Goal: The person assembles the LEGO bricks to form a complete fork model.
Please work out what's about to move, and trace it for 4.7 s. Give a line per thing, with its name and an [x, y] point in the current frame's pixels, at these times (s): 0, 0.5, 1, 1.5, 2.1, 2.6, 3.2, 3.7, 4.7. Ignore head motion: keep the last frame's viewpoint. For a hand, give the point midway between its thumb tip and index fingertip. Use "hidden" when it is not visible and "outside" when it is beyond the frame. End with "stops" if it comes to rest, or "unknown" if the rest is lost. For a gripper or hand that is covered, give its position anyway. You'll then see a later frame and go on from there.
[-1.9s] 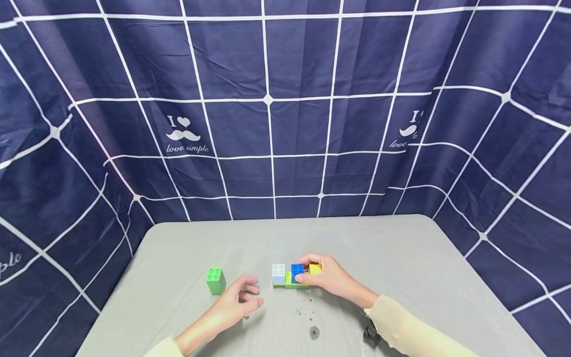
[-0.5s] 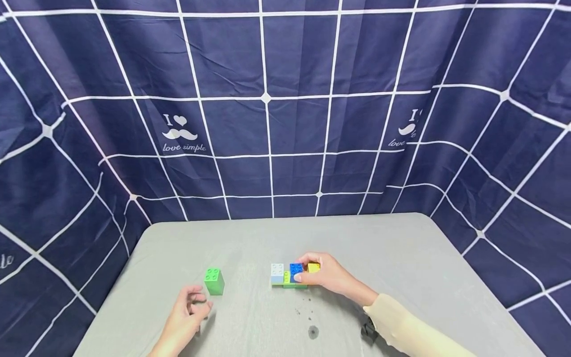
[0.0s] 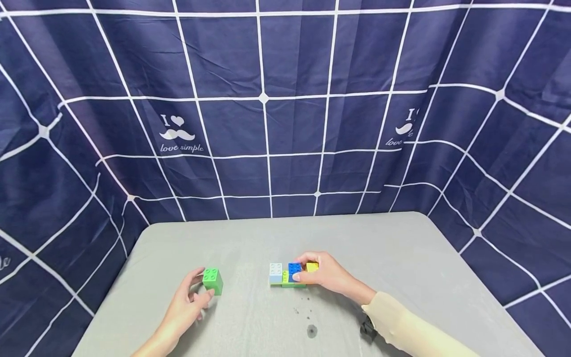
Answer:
green LEGO brick stack: [212, 282] [213, 282] [217, 282] [225, 286] [244, 290] [261, 296] [283, 302] [293, 304] [299, 306]
left hand: [215, 282] [220, 285] [224, 287] [231, 290] [251, 293] [268, 301] [291, 306] [301, 311] [305, 313]

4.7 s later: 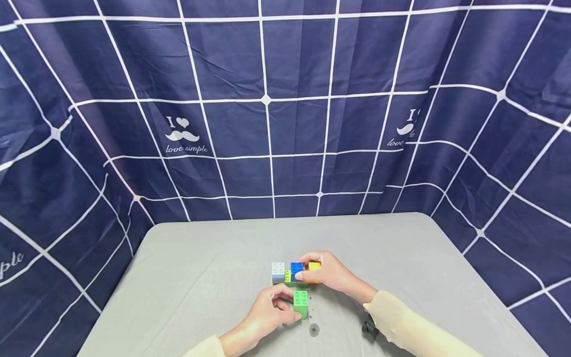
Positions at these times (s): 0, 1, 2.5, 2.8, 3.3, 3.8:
left hand: [307, 312] [295, 309] [291, 278] [294, 280] stops
right hand: [305, 273] [305, 273] [311, 278] [315, 281] stops

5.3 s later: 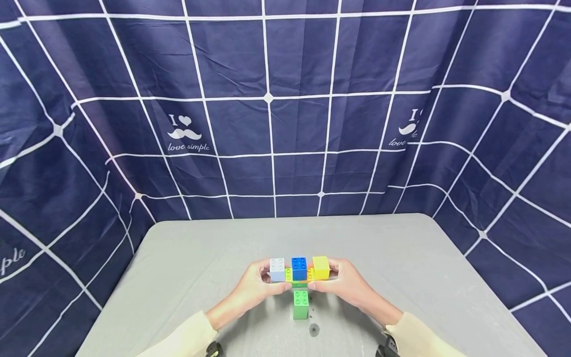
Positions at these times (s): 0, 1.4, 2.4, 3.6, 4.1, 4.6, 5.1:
multicolored three-pronged LEGO fork head: [299, 272] [302, 286] stops
left hand: [298, 281] [308, 301] [307, 301] [308, 303] [298, 301] [289, 290] [287, 291]
right hand: [318, 280] [320, 296] [321, 298] [321, 299] [321, 298] [321, 295] [332, 292]

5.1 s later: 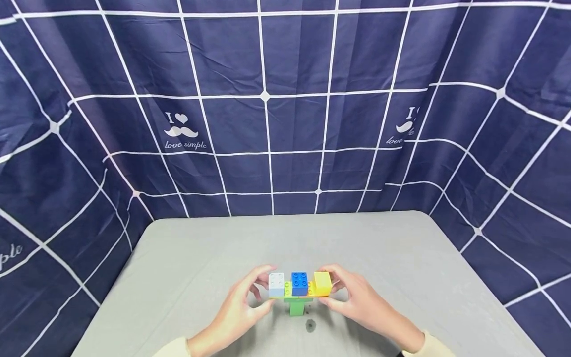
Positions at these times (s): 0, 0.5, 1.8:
green LEGO brick stack: [297, 308] [298, 307] [292, 321]
right hand: [327, 289] [329, 283] [316, 282]

